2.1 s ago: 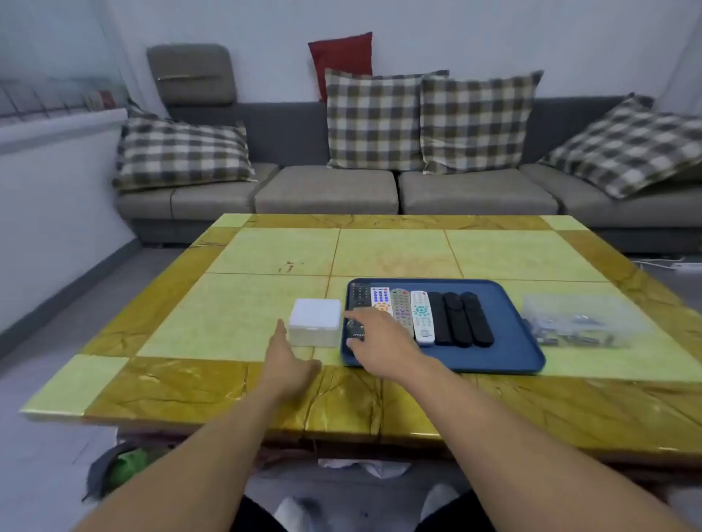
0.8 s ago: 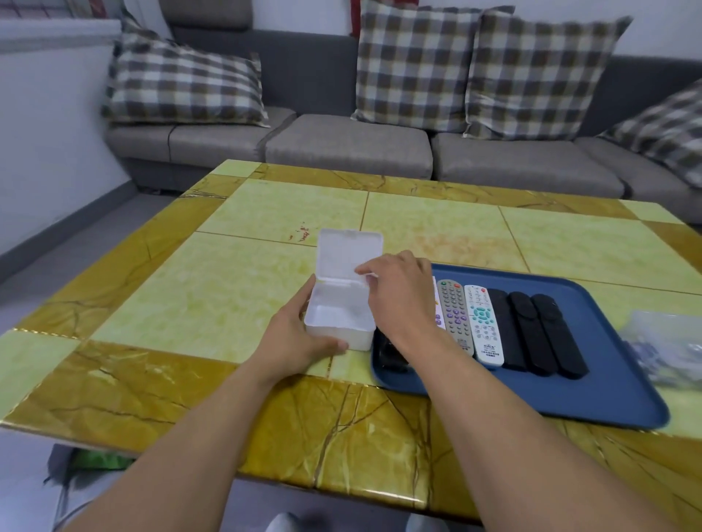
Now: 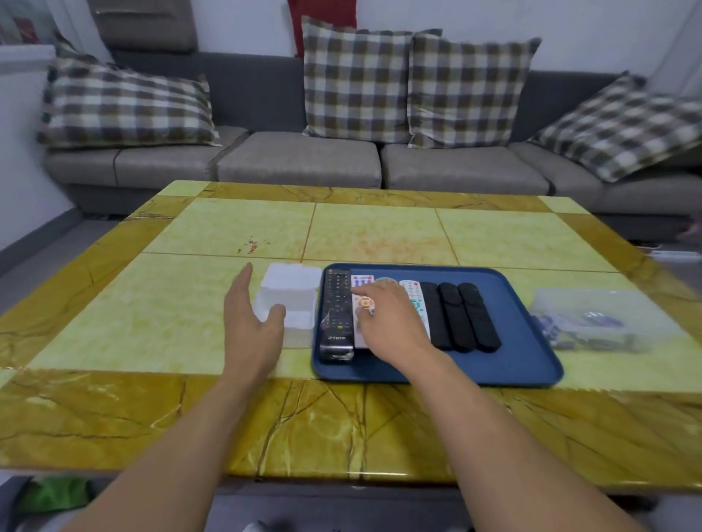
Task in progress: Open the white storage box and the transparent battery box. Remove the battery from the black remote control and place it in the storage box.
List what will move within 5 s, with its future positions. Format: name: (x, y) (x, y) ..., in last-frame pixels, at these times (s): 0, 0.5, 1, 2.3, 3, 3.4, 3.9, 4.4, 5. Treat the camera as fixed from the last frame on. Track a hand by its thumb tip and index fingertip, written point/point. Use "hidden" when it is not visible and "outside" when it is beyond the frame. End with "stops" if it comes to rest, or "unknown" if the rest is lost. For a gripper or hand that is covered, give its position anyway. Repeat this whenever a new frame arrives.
transparent battery box: (598, 321) (598, 321) (593, 315) (574, 298) (586, 309) stops
long black remote in plastic wrap: (337, 313) (337, 313) (337, 313) (337, 313) (337, 313) (331, 295) (363, 280) (331, 278) (366, 290)
black battery cover: hidden hidden hidden hidden hidden hidden hidden (361, 307) (362, 331)
left hand: (274, 307)/(248, 264) (412, 320)/(420, 285) (552, 348)/(538, 280) (463, 298)/(429, 258) (291, 316)/(275, 296) (287, 319)/(264, 296) (293, 317)/(270, 295) (334, 280)/(349, 277) (354, 288)/(377, 289)
right hand: (360, 307)/(352, 289) (504, 316)/(491, 283) (594, 331)/(573, 307) (581, 303)/(568, 270) (340, 358)/(317, 320) (331, 361)/(318, 333) (385, 291)/(385, 278) (368, 301)/(380, 310) (373, 303)/(364, 294)

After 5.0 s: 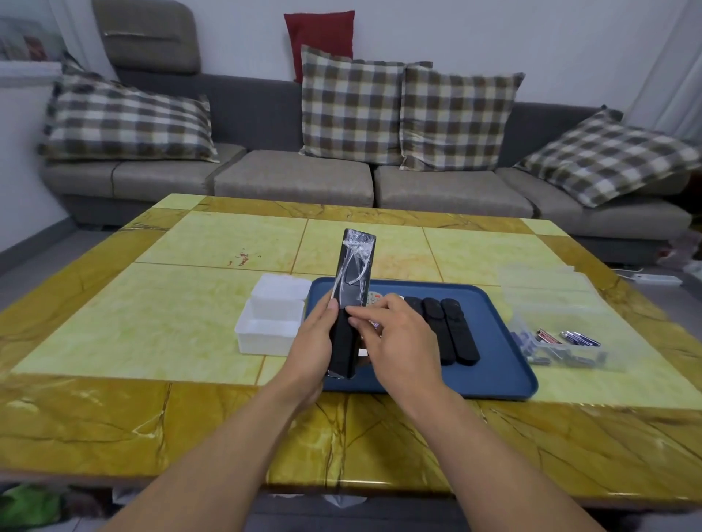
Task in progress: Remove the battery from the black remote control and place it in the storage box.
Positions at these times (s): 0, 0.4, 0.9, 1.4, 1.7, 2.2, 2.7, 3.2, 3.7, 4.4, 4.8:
long black remote in plastic wrap: (350, 302) (356, 311) (338, 305) (353, 302) (352, 303) (349, 311) (341, 308) (342, 308) (336, 300) (355, 294) (364, 301)
black battery cover: (343, 340) (347, 345) (394, 373) hidden hidden hidden hidden hidden (388, 374) stops
purple battery: hidden hidden (328, 336) (344, 333) (347, 330) hidden hidden hidden (381, 337) hidden hidden
purple battery: hidden hidden (335, 337) (352, 331) hidden hidden hidden hidden (346, 331) (361, 339) (365, 348)
left hand: (336, 299)/(359, 300) (342, 306)/(359, 296) (322, 299)/(348, 306) (337, 299)/(361, 295) (337, 303)/(362, 297) (336, 309)/(358, 308) (331, 303)/(358, 306) (318, 297)/(358, 303) (325, 306)/(340, 298) (347, 304)/(355, 288) (357, 311)/(358, 290)
right hand: (354, 314)/(346, 305) (346, 332)/(356, 322) (398, 357)/(409, 355) (342, 347)/(340, 341) (344, 344)/(339, 341) (345, 353)/(337, 353) (342, 348)/(327, 342) (331, 341)/(330, 331) (386, 321)/(367, 317) (362, 323)/(361, 329) (366, 333)/(368, 333)

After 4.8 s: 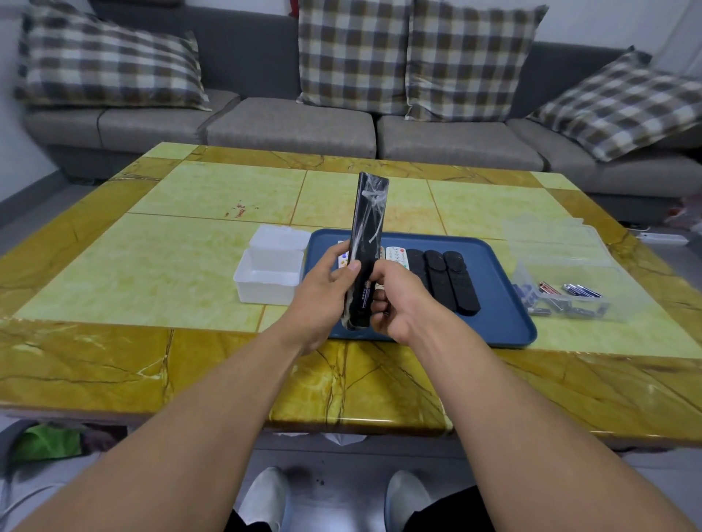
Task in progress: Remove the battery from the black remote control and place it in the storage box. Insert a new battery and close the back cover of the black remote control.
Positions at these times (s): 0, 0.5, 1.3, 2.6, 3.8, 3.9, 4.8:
long black remote in plastic wrap: (365, 250) (353, 250) (332, 268) (325, 286) (321, 273) stops
purple battery: hidden hidden hidden (366, 272) hidden hidden (280, 270)
purple battery: (365, 296) (366, 288) hidden (370, 275) hidden hidden (280, 275)
left hand: (357, 259)/(359, 238) (348, 256)/(354, 242) (332, 266)/(339, 263) (324, 288)/(316, 280) (209, 271)/(239, 272) (210, 272)/(239, 270) (390, 289)/(374, 258)
right hand: (367, 282)/(369, 281) (367, 269)/(359, 272) (368, 263)/(362, 287) (362, 279)/(360, 268) (260, 279)/(243, 287) (261, 277)/(251, 286) (510, 257)/(503, 243)

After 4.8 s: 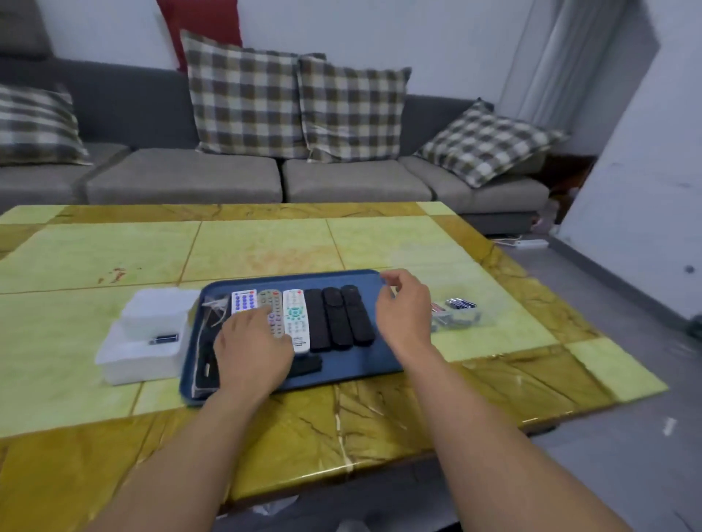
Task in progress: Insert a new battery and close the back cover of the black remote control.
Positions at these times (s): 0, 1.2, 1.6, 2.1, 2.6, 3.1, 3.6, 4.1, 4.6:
long black remote in plastic wrap: (208, 344) (208, 344) (215, 333) (216, 307) (226, 308) (227, 306) (227, 308) (237, 297) (218, 302)
red battery: hidden hidden hidden (367, 250) (253, 320) (235, 318) (221, 333) (236, 332) (220, 332)
red battery: hidden hidden hidden (373, 250) (274, 330) hidden hidden hidden (301, 334)
left hand: (283, 335)/(266, 306) (227, 372)/(213, 355) (243, 380)/(211, 363) (213, 342)/(198, 330) (231, 338)/(239, 333) (219, 329)/(242, 307) (216, 314)/(234, 314) (227, 311)/(237, 303) (209, 313)/(220, 303)
right hand: (389, 286)/(381, 274) (440, 302)/(447, 308) (435, 306)/(444, 305) (367, 247)/(362, 240) (260, 306)/(254, 306) (235, 318)/(239, 309) (231, 341)/(225, 334) (237, 348)/(274, 322) (297, 333)/(280, 320)

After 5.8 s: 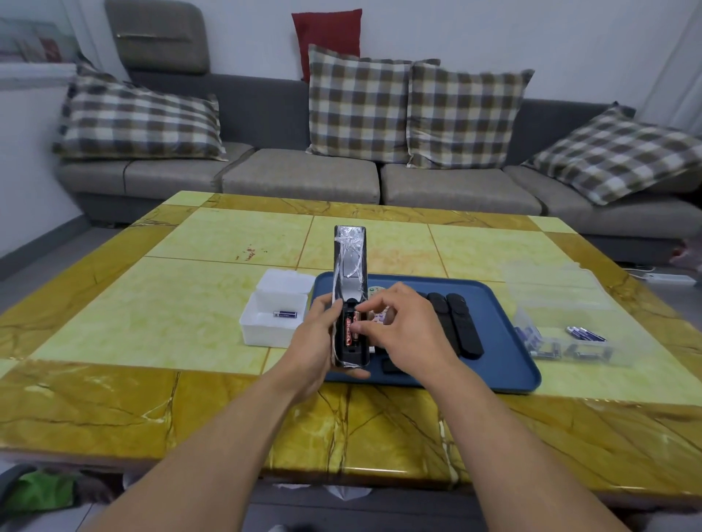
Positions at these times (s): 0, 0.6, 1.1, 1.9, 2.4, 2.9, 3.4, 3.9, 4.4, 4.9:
long black remote in plastic wrap: (350, 296) (358, 304) (362, 301) (337, 300) (327, 294) (351, 297) (365, 304) (365, 301) (361, 289) (337, 298)
black battery cover: (391, 366) (391, 366) (391, 366) (396, 366) (385, 343) (382, 322) (368, 337) (363, 335) hidden hidden
red battery: (348, 331) (357, 335) (358, 335) (337, 325) (334, 323) hidden hidden hidden hidden hidden
red battery: (356, 324) (362, 325) (367, 330) (342, 324) (339, 322) hidden hidden hidden hidden hidden
left hand: (343, 300)/(354, 301) (362, 310)/(382, 318) (369, 312)/(384, 319) (333, 292)/(349, 303) (325, 297)/(341, 297) (367, 313)/(370, 304) (355, 302)/(388, 320) (355, 300)/(388, 309) (358, 298)/(373, 289) (353, 317)/(334, 300)
right hand: (352, 323)/(358, 311) (356, 322)/(391, 312) (368, 332)/(393, 320) (402, 367)/(396, 346) (383, 347)/(391, 341) (366, 328)/(367, 319) (368, 326)/(365, 300) (363, 322)/(370, 295) (373, 299)/(373, 295) (367, 332)/(362, 310)

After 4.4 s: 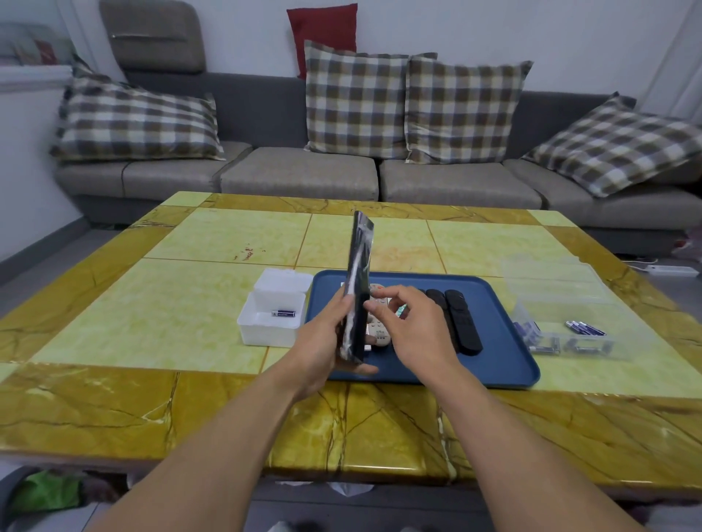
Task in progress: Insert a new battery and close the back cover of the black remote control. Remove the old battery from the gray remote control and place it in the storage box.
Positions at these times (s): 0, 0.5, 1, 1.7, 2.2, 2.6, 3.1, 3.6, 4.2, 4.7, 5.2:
long black remote in plastic wrap: (356, 287) (332, 296) (332, 305) (323, 303) stops
gray remote with orange and blue buttons: (356, 312) (356, 312) (356, 312) (357, 310) (356, 310) (353, 313) (352, 317) (353, 320) (351, 329) (363, 308) (324, 292)
left hand: (354, 297)/(370, 287) (350, 315)/(332, 298) (348, 326)/(328, 315) (340, 338)/(334, 318) (345, 345)/(337, 315) (344, 347)/(335, 319) (322, 328)/(320, 296) (322, 333)/(306, 293) (325, 338)/(317, 310) (340, 308)/(342, 309) (341, 301)/(344, 306)
right hand: (369, 297)/(370, 294) (365, 331)/(360, 308) (356, 350)/(352, 316) (355, 349)/(352, 318) (350, 343)/(350, 315) (356, 350)/(349, 319) (336, 343)/(363, 323) (336, 343)/(371, 319) (334, 364)/(367, 351) (369, 331)/(374, 335) (365, 327)/(352, 302)

